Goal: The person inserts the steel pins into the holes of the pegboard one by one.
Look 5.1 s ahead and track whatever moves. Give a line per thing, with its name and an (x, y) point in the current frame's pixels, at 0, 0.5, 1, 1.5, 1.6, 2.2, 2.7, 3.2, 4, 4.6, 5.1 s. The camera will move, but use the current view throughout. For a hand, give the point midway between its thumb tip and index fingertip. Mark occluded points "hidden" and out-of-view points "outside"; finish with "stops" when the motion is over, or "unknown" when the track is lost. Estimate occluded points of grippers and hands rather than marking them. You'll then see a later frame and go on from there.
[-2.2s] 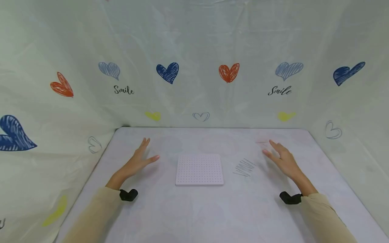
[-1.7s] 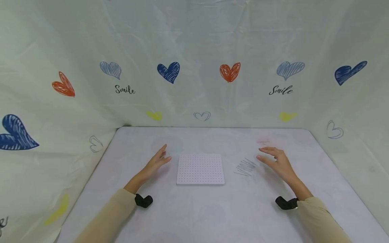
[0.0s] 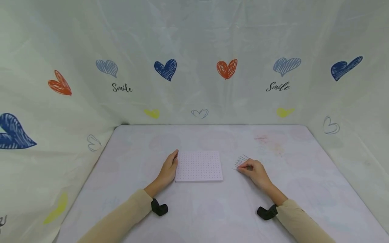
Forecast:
thin steel pin: (237, 170) (237, 170) (236, 171) hidden hidden hidden (222, 158) (211, 156) (192, 158) (186, 159) (186, 160)
right hand: (237, 171) (238, 173) (237, 173) (236, 171) (235, 170) (234, 160) (223, 155) (211, 153) (192, 156) (185, 158) (184, 160)

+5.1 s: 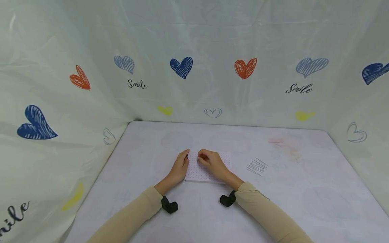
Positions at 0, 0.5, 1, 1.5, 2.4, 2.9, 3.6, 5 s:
right hand: (195, 159) (196, 160) (202, 156) (214, 154) (238, 155) (249, 164) (252, 171) (252, 173)

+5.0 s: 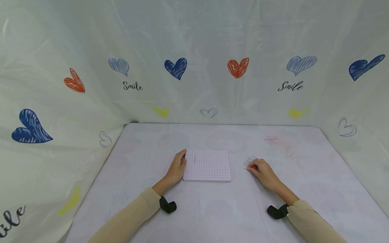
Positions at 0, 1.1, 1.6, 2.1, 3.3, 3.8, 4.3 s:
thin steel pin: (247, 169) hidden (241, 161) (229, 158) (198, 159) stops
right hand: (248, 170) (249, 161) (241, 159) (228, 156) (199, 156) (196, 158) (196, 159)

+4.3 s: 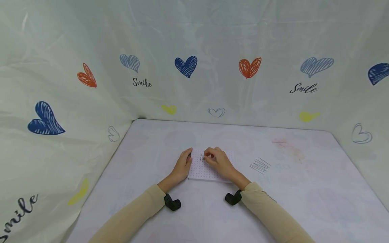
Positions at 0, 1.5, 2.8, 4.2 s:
right hand: (202, 158) (235, 153) (253, 168) (253, 168)

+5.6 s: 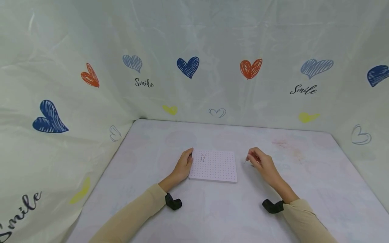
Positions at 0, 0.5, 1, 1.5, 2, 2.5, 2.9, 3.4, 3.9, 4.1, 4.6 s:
thin steel pin: (246, 160) (232, 156) (217, 156) (208, 159) stops
right hand: (248, 157) (234, 154) (218, 154) (208, 156) (207, 158) (207, 159) (216, 157) (238, 157) (250, 161) (252, 164) (255, 167)

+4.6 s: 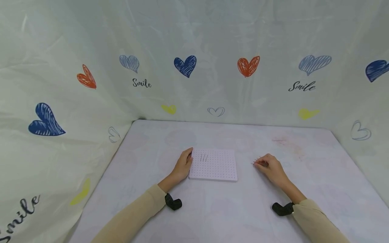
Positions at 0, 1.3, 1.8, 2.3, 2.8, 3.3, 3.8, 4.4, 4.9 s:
thin steel pin: hidden (256, 166) (257, 162) (256, 160) (253, 161) (252, 162) (251, 161) (241, 157) (226, 155)
right hand: (254, 166) (255, 168) (257, 163) (256, 161) (253, 164) (251, 165) (250, 164) (242, 156) (226, 154)

